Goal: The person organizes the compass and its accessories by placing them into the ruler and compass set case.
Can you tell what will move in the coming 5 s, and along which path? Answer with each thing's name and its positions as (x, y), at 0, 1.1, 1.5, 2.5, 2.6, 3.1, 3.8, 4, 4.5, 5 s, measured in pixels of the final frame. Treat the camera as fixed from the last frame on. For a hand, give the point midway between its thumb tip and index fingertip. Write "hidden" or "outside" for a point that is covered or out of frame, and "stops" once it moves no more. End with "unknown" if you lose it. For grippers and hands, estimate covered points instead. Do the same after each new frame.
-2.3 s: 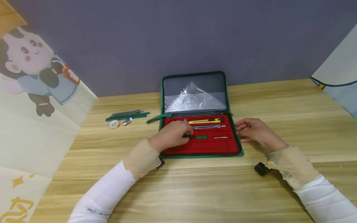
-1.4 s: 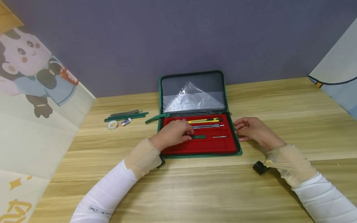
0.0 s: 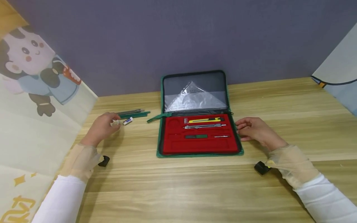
small white tape roll: (115, 124) (115, 123) (116, 122) (150, 121) (152, 121) (169, 122) (175, 122) stops
left hand: (120, 123) (118, 123) (119, 122) (155, 122) (157, 122) (173, 122) (179, 123) stops

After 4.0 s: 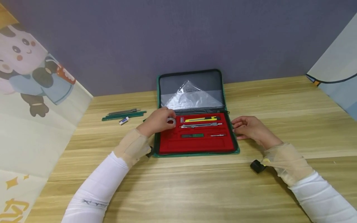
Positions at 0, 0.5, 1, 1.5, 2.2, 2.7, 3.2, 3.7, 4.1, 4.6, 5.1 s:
white eraser with blue sleeve: (124, 121) (124, 121) (124, 121) (124, 120) (124, 120) (125, 120) (127, 120) (139, 121) (147, 123) (160, 130) (170, 135)
left hand: (176, 123) (176, 123) (176, 123) (155, 119) (126, 119) (126, 121) (128, 122) (141, 122) (149, 125) (162, 131) (172, 137)

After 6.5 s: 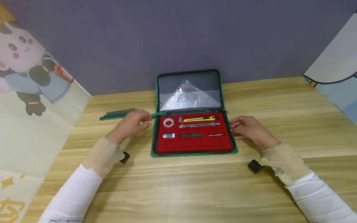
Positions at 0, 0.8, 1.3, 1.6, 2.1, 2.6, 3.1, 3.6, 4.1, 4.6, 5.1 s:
silver drawing compass: (122, 111) (122, 111) (128, 109) (129, 109) (133, 107) (137, 105) (158, 108) (189, 124) (201, 128) (210, 128) (213, 127)
left hand: (152, 123) (125, 107) (126, 111) (128, 111) (129, 109) (134, 107) (153, 111) (183, 126) (198, 130) (207, 128) (210, 128)

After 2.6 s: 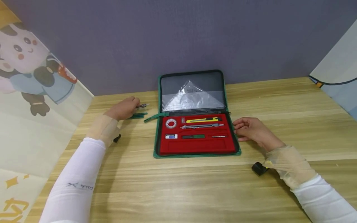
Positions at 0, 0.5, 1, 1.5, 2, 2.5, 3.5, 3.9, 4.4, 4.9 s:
silver drawing compass: (139, 107) (161, 109) (192, 125) (204, 130) (213, 130) (216, 129) (211, 130) (204, 130) stops
left hand: (137, 107) (156, 112) (185, 127) (201, 131) (210, 130) (213, 129) (210, 131) (205, 127) (173, 119) (136, 116)

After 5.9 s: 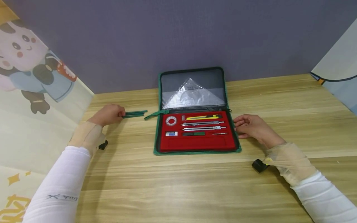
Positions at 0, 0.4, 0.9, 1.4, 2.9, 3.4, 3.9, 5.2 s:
green pencil: (128, 116) (127, 118) (127, 116) (149, 118) (199, 144) stops
left hand: (123, 118) (122, 120) (124, 118) (146, 119) (200, 146) (201, 146) (201, 148) (135, 116)

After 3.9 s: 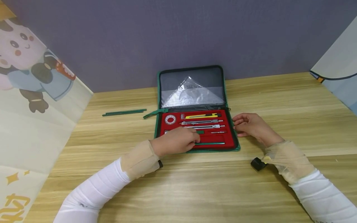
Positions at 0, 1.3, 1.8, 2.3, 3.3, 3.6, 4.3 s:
green pencil: (123, 113) (123, 113) (123, 113) (126, 112) (131, 115) (143, 117) (178, 133)
left hand: (200, 146) (134, 115) (120, 114) (121, 115) (129, 116) (142, 118) (177, 134)

